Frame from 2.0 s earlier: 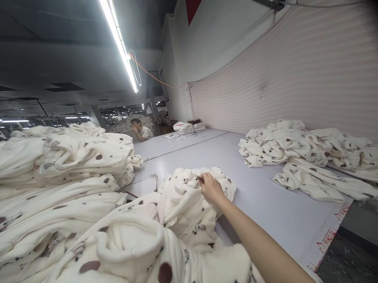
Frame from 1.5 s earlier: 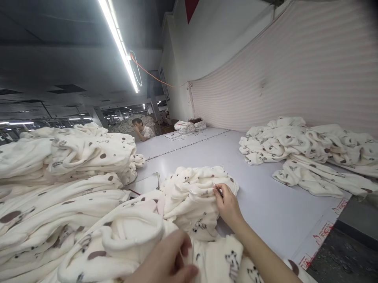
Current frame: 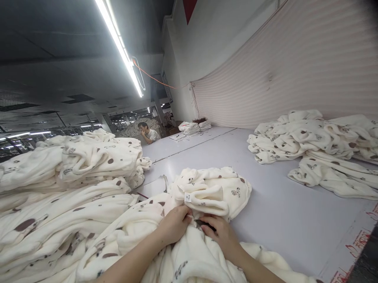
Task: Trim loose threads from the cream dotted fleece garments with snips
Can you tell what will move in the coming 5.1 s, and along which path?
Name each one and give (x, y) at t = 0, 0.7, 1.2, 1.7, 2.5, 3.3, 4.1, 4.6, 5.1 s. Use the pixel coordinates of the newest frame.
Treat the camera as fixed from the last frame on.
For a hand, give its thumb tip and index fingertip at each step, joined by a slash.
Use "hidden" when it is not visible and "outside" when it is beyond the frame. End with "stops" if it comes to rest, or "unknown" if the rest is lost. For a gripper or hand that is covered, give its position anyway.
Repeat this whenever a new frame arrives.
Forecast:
black thread snips: (204, 224) (204, 225) (205, 227) (234, 226) (236, 194) (236, 207) (218, 204) (195, 179) (209, 183)
cream dotted fleece garment bundle: (200, 218) (198, 218) (198, 218) (200, 217) (208, 210) (207, 210) (203, 218) (191, 231) (189, 237)
left hand: (188, 217)/(191, 220) (189, 218)/(190, 221) (189, 217)/(190, 221) (197, 218)/(195, 209) (220, 208)/(224, 194) (220, 206)/(223, 205) (234, 279)/(230, 263) unknown
right hand: (202, 225)/(198, 220) (202, 227)/(198, 220) (201, 226)/(196, 220) (225, 224)/(222, 221) (226, 193)/(226, 196) (230, 207)/(225, 201) (210, 211)/(204, 192) (189, 180)/(190, 181) (202, 183)/(206, 189)

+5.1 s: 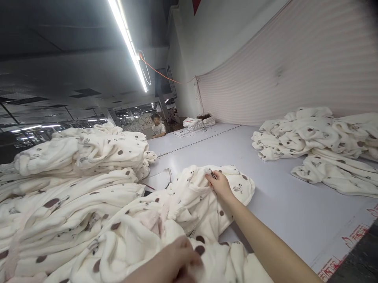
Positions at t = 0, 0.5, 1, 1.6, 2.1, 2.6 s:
black thread snips: (213, 174) (214, 217) (204, 246) (196, 215) (195, 215) (229, 192)
cream dotted fleece garment bundle: (194, 219) (199, 215) (196, 210) (195, 208) (196, 207) (197, 202)
left hand: (196, 272)/(203, 273) (189, 218)/(190, 221) (181, 199)/(180, 210) (185, 208)/(186, 216) (185, 209)/(186, 216) (191, 222)/(196, 223)
right hand: (206, 173)/(209, 179) (206, 217)/(209, 210) (196, 247)/(196, 237) (203, 215)/(197, 209) (201, 217)/(195, 210) (216, 189)/(217, 179)

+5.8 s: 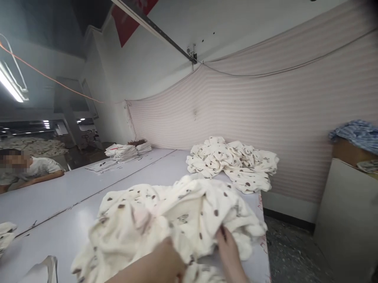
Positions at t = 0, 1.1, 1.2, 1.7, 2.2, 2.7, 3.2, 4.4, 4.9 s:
black thread snips: (223, 233) outside outside outside outside outside outside outside outside
cream dotted fleece garment bundle: (171, 224) outside outside outside outside outside outside outside outside
right hand: (218, 228)/(217, 227) outside outside outside outside outside outside outside outside

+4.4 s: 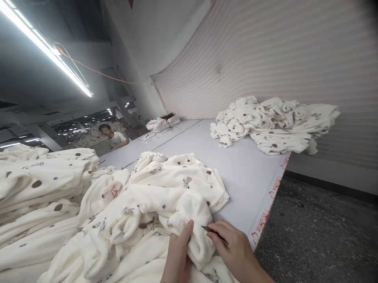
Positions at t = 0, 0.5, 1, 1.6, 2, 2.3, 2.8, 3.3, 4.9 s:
black thread snips: (214, 233) (229, 220) (225, 180) (225, 197) (220, 210) (225, 208) (206, 228) hidden (208, 196)
cream dotted fleece garment bundle: (165, 214) (163, 212) (165, 202) (165, 199) (164, 206) (162, 210) (160, 211) (159, 213) (156, 198)
left hand: (192, 220)/(192, 211) (187, 236)/(181, 231) unknown
right hand: (213, 233)/(206, 228) (220, 214)/(218, 209) (217, 182)/(218, 182) (221, 195)/(217, 192) (215, 210)/(209, 206) (221, 212)/(218, 201) (205, 230)/(198, 222) unknown

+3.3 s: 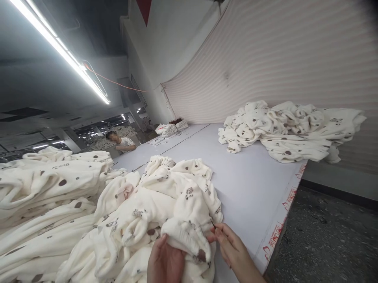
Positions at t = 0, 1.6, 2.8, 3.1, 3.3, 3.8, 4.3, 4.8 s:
black thread snips: hidden (216, 203) (231, 199) (220, 216) (216, 220) (220, 223) (209, 227) (208, 225)
cream dotted fleece garment bundle: (168, 215) (165, 200) (167, 210) (165, 213) stops
left hand: (167, 229)/(179, 214) (207, 230)/(206, 215) (201, 225)/(205, 218) (201, 226)/(207, 218) (201, 228)/(208, 218) (189, 227)/(191, 221) (192, 232)/(192, 228) (184, 218)/(186, 211)

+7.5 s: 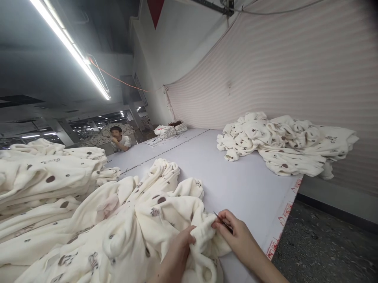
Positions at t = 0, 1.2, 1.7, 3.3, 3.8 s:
black thread snips: (222, 222) (221, 235) (211, 240) (210, 240) (210, 250)
left hand: (195, 240)/(202, 233) (191, 241)/(194, 234) (194, 240)/(191, 238) (192, 241)/(186, 231) (194, 243)/(187, 238)
right hand: (217, 221)/(218, 225) (220, 237)/(216, 234) (205, 240)/(200, 236) (207, 240)/(203, 244) (206, 248)/(204, 247)

